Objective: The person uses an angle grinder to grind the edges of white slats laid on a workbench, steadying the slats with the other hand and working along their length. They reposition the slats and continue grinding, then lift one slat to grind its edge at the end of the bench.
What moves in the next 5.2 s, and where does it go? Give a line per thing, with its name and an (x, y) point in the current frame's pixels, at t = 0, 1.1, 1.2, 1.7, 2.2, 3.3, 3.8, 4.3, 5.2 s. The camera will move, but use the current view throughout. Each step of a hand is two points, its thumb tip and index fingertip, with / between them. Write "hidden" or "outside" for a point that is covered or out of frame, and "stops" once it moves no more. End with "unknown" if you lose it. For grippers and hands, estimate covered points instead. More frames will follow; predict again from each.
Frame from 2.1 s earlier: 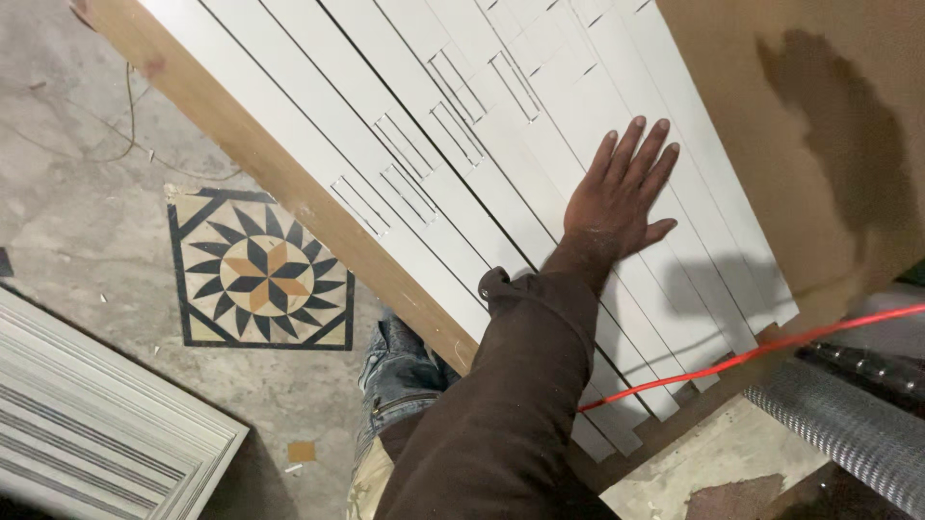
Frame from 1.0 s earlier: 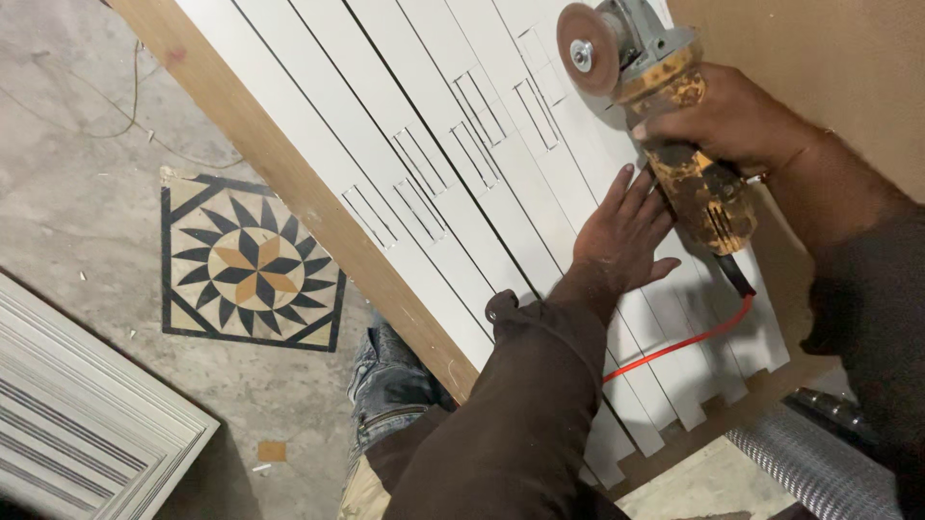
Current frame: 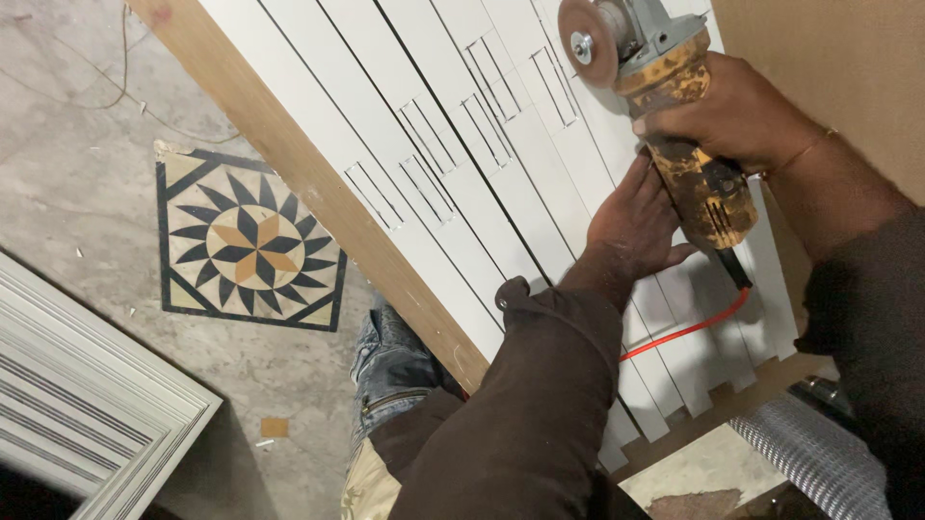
yellow angle grinder: (668, 116) (664, 114) (665, 113) (664, 109) (665, 110) (666, 112) (668, 108) (665, 98) (665, 87)
right hand: (645, 126)/(649, 106) (642, 126)/(645, 104) (640, 126)/(649, 101) (639, 121)/(646, 97) (638, 121)/(642, 101) (642, 125)/(646, 103) (643, 119)/(644, 99) (639, 108)/(642, 89) (633, 91)/(633, 66)

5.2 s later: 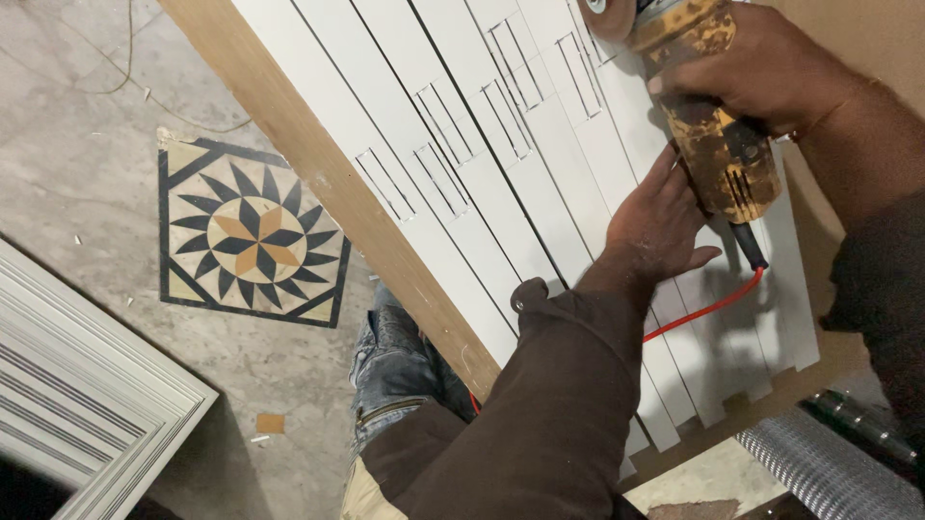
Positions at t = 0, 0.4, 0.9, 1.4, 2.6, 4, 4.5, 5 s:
yellow angle grinder: (694, 84) (695, 84) (694, 82) (723, 92) (710, 99) (711, 103) (711, 104) (716, 93)
right hand: (660, 88)/(660, 61) (660, 87)/(660, 60) (662, 84)/(662, 59) (694, 102)/(690, 86) (682, 109)/(684, 86) (682, 114)/(684, 93) (685, 114)/(690, 95) (684, 103)/(684, 83)

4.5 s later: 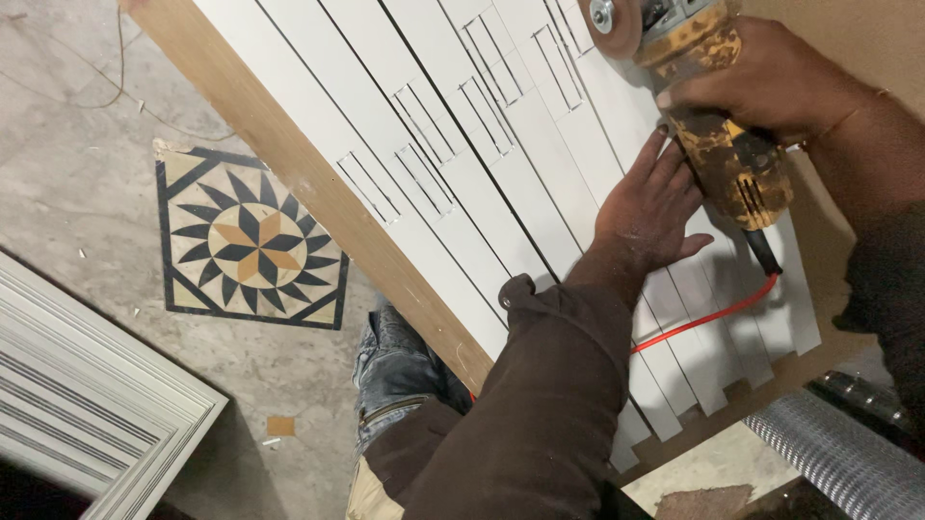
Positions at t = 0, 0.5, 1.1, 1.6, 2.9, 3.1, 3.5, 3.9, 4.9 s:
yellow angle grinder: (697, 88) (699, 76) (696, 68) (692, 60) (750, 48) (806, 55) (775, 86) (761, 81) (761, 91)
left hand: (711, 244)/(708, 168) (709, 245)/(704, 169) (710, 245)/(704, 169) (710, 245)/(708, 167) (709, 246)/(723, 159) (704, 243)/(723, 157) (765, 197)/(758, 126) (760, 194)/(756, 131) (776, 177)/(782, 128)
right hand: (671, 99)/(675, 80) (668, 89)/(667, 68) (665, 79)/(663, 42) (661, 73)/(662, 35) (723, 50)/(716, 20) (764, 70)/(769, 16) (752, 102)/(747, 72) (736, 95)/(733, 66) (737, 101)/(738, 76)

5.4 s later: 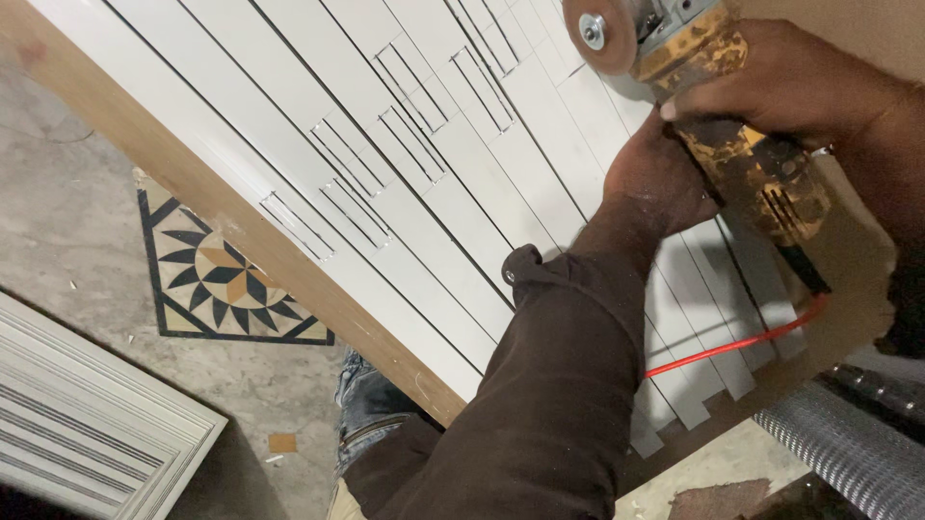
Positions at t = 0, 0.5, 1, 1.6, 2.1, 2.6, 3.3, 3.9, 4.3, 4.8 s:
yellow angle grinder: (699, 97) (698, 98) (696, 99) (696, 100) (695, 100) (692, 91) (684, 78) (679, 73) (678, 71) (709, 92)
left hand: (726, 178)/(727, 127) (723, 180)/(724, 135) (722, 182)/(724, 137) (726, 174)/(730, 129) (716, 178)/(715, 139) (716, 189)/(705, 143) (718, 191)/(711, 139) (713, 196)/(699, 147) (722, 195)/(712, 140) (719, 184)/(713, 129)
right hand: (675, 108)/(680, 88) (672, 111)/(682, 94) (672, 109)/(678, 94) (673, 115)/(677, 89) (671, 111)/(675, 84) (668, 104)/(669, 76) (659, 93)/(657, 52) (653, 87)/(649, 63) (654, 84)/(655, 61) (682, 109)/(687, 85)

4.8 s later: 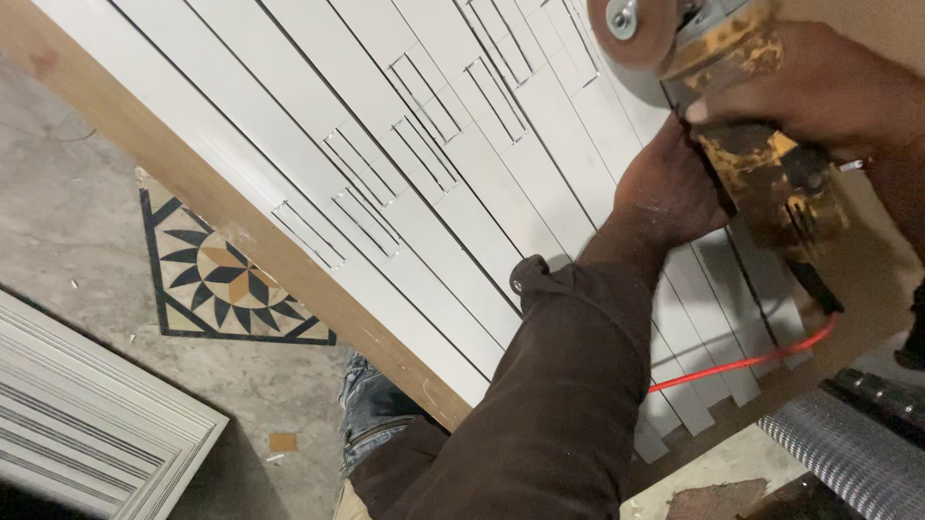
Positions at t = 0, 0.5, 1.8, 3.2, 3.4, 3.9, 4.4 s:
yellow angle grinder: (731, 97) (707, 120) (704, 119) (703, 123) (704, 124) (701, 111) (696, 104)
left hand: (738, 191)/(732, 134) (735, 194)/(739, 152) (747, 191)/(745, 155) (738, 193)/(736, 152) (755, 187)/(754, 145) (748, 195)/(745, 149) (747, 192)/(744, 152)
right hand: (703, 114)/(707, 89) (682, 139)/(685, 110) (680, 136)/(685, 113) (677, 142)/(681, 116) (679, 142)/(681, 118) (676, 130)/(689, 98) (672, 124)/(679, 98)

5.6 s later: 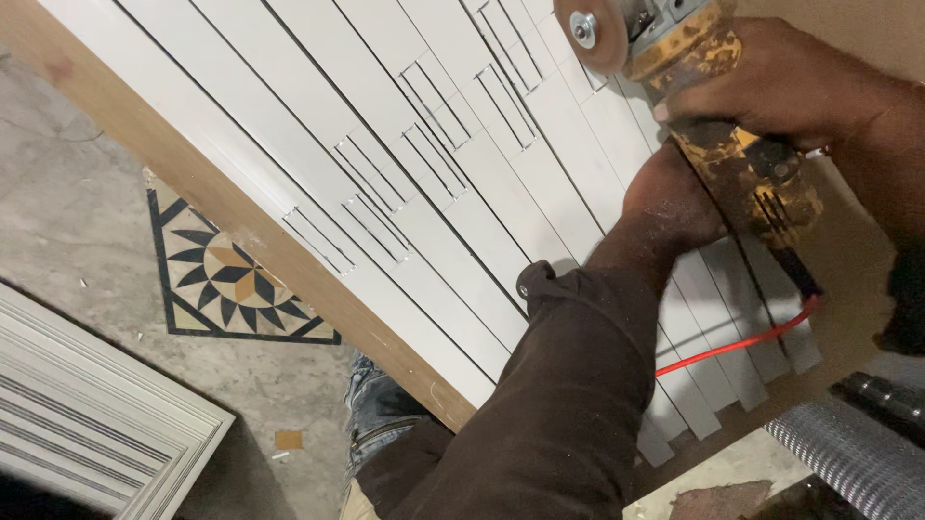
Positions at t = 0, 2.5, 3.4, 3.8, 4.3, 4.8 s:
yellow angle grinder: (692, 92) hidden (637, 515) outside outside outside
white slat: (773, 286) (773, 286) (773, 286) (616, 11) (630, 30) (634, 30)
left hand: (750, 203)/(745, 157) (472, 403)/(497, 347) (454, 186)/(484, 142) outside outside outside
right hand: (671, 111)/(674, 95) (768, 432)/(742, 387) outside/(649, 468) outside/(528, 517) outside outside

